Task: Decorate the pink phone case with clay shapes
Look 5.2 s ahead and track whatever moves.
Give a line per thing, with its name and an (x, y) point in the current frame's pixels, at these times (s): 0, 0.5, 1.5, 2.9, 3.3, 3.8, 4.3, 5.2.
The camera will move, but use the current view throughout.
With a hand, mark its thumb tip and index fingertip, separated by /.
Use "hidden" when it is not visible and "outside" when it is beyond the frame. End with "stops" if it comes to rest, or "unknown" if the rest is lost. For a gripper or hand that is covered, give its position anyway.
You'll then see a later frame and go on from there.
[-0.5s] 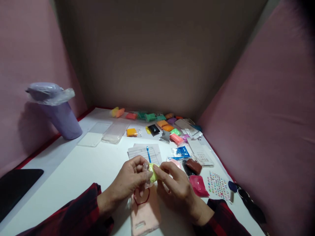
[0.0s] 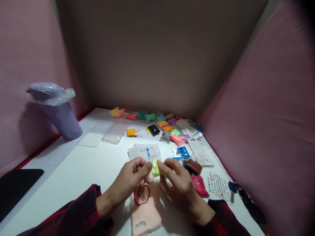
left hand: (154, 162)/(148, 174) (154, 169)/(146, 181) (154, 169)/(146, 177) (151, 170)/(144, 181) (154, 169)/(147, 178) (152, 171)/(145, 180) (153, 166)/(148, 173) (154, 170)/(147, 177)

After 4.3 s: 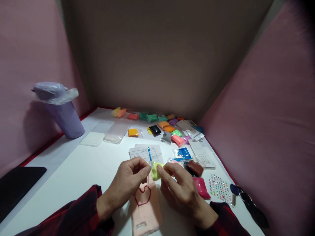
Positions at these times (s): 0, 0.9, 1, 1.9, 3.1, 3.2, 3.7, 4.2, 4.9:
small plastic bag of neon yellow clay: (156, 171) (157, 169) (157, 169) (157, 168) (160, 165) (161, 165) (157, 168) (155, 186) (154, 189)
left hand: (154, 166)/(149, 174) (156, 170)/(148, 177) (156, 170)/(148, 177) (155, 170)/(148, 178) (157, 171)/(151, 179) (157, 172)/(151, 180) (153, 168)/(150, 174) (157, 173)/(153, 180) (157, 175)/(155, 184)
right hand: (166, 177)/(158, 166) (168, 175)/(160, 164) (168, 176)/(160, 164) (167, 175)/(160, 164) (169, 172)/(162, 161) (170, 172)/(163, 161) (164, 177)/(166, 162) (167, 177)/(165, 182) (164, 180)/(163, 182)

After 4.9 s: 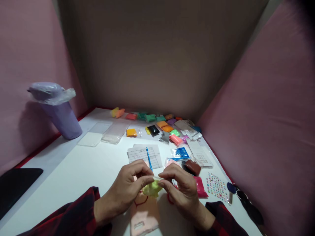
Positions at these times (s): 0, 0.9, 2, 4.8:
small plastic bag of neon yellow clay: (153, 188) (154, 188) (155, 185) (118, 142)

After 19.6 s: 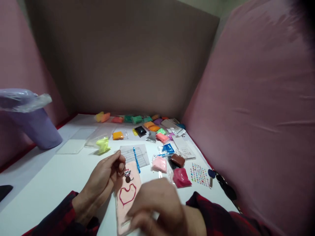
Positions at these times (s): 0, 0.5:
right hand: (145, 199)/(134, 201) (159, 180)/(154, 183)

